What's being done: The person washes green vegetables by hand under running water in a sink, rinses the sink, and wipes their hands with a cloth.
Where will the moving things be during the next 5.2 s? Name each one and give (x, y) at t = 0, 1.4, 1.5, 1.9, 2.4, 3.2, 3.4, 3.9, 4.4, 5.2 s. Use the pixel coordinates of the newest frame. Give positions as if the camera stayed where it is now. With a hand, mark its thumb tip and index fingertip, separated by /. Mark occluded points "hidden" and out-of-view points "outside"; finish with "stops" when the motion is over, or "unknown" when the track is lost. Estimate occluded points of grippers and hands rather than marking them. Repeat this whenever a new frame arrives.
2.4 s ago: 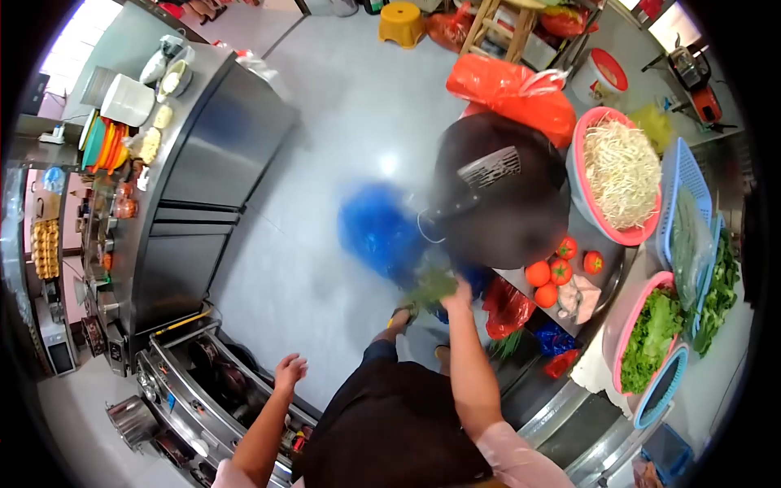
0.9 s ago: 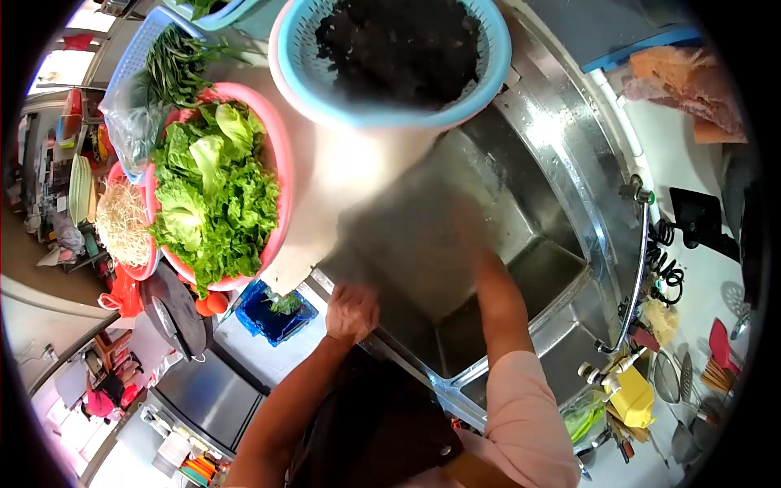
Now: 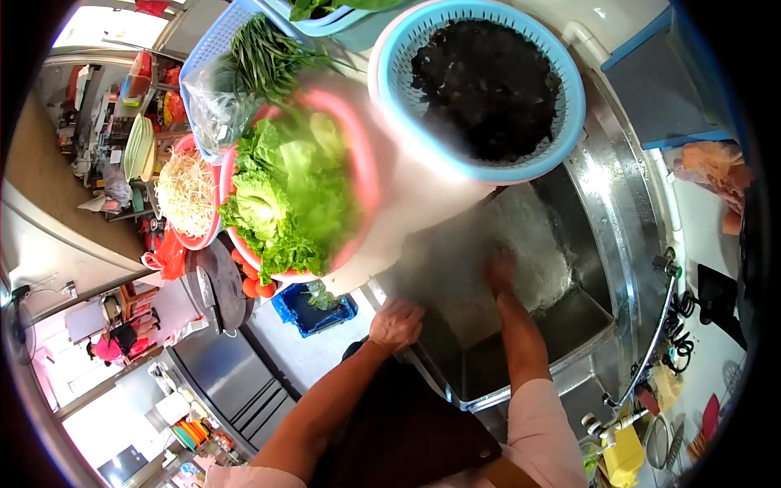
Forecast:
right hand: (487, 261)/(496, 244) (487, 294)/(496, 284) (444, 278)/(451, 265) (519, 276)/(528, 266) (519, 257)/(529, 252) (469, 223)/(474, 221) (492, 273)/(497, 269) (475, 268)/(479, 258) (486, 248)/(489, 242) (488, 292)/(495, 283)

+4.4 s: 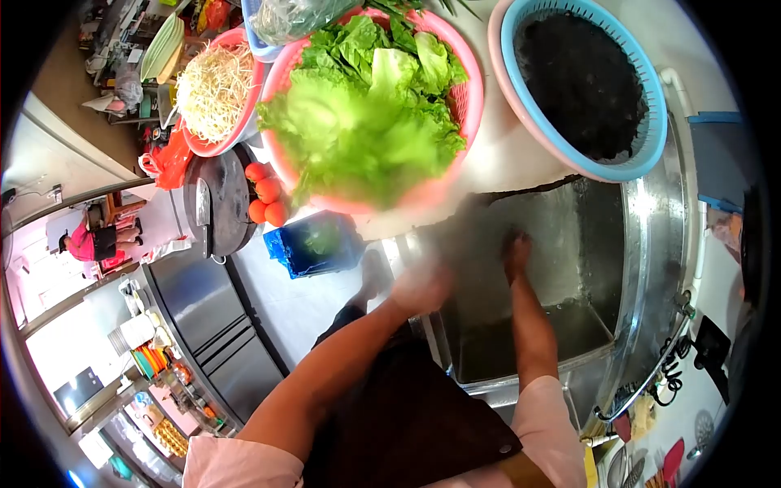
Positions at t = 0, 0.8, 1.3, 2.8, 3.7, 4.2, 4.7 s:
long chrome faucet spout: (657, 366) (657, 366) (657, 366) (657, 366) (648, 377) (638, 398) (638, 398)
left hand: (445, 286)/(446, 277) (444, 288)/(448, 281) (450, 292)/(453, 287) (450, 294)/(450, 290) (451, 294)/(448, 291) (558, 319)/(559, 320) (554, 310)/(562, 314)
right hand: (514, 233)/(517, 228) (509, 277)/(518, 270) (543, 375)/(548, 364) (550, 384)/(555, 385) (600, 425)/(617, 422) (596, 399)/(592, 391) (572, 326)/(552, 325)

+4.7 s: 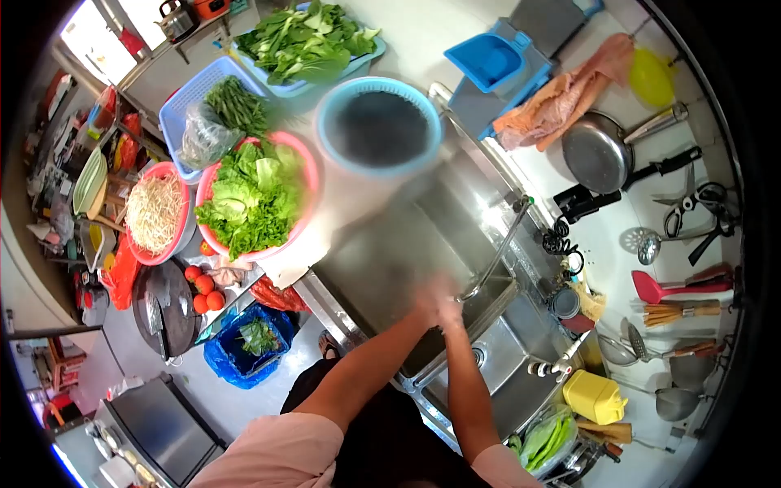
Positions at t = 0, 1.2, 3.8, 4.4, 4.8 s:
left hand: (439, 280)/(447, 280) (487, 354)/(503, 337) unknown
right hand: (448, 273)/(437, 285) (543, 352)/(538, 315) unknown

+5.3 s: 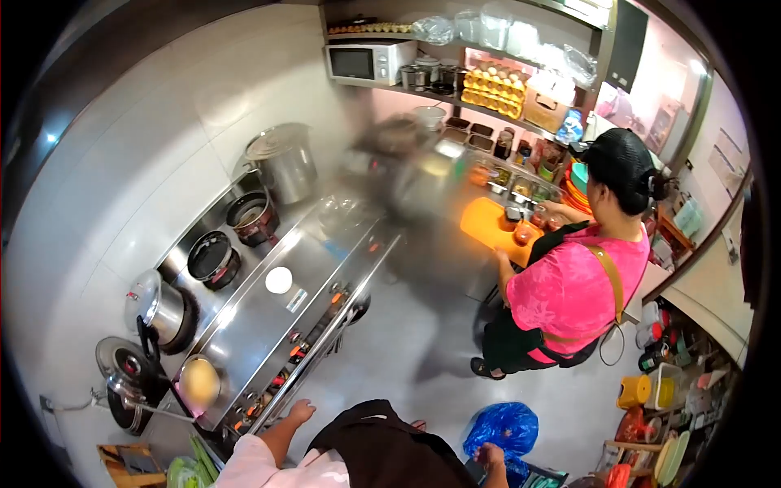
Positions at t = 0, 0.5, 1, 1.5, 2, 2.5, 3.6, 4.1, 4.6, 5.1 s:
pink cloth: (183, 398) (183, 398) (183, 398) (188, 397) (256, 360) (356, 255) (431, 215) (450, 223) (404, 279) (405, 381)
left hand: (317, 409)/(312, 406) (314, 411)/(310, 410) (219, 413)/(211, 413) (200, 406)/(196, 407) (259, 367)/(256, 365) (352, 275)/(348, 263) (431, 218)/(439, 196) (456, 213)/(451, 211) (413, 268)/(409, 268) (408, 376)/(408, 378)
right hand: (484, 444)/(482, 444) (475, 428)/(474, 431) (434, 374)/(434, 377) (407, 328)/(409, 331) (363, 313)/(365, 313) (363, 247)/(365, 249) (438, 218)/(439, 214) (510, 237)/(510, 235) (508, 236)/(508, 237) (452, 249)/(448, 247)

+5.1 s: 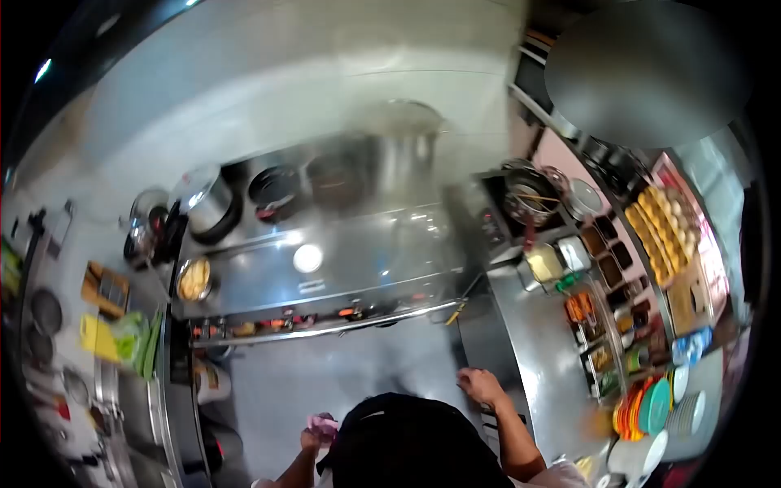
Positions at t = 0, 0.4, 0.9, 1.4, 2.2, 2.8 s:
pink cloth: (322, 427) (300, 462) (322, 486) outside outside outside
left hand: (325, 429)/(325, 428) (296, 463)/(295, 460) outside/(327, 487) outside outside outside
right hand: (460, 383)/(460, 376) (343, 373)/(340, 365) (324, 364)/(318, 359) (279, 443)/(274, 440) outside outside

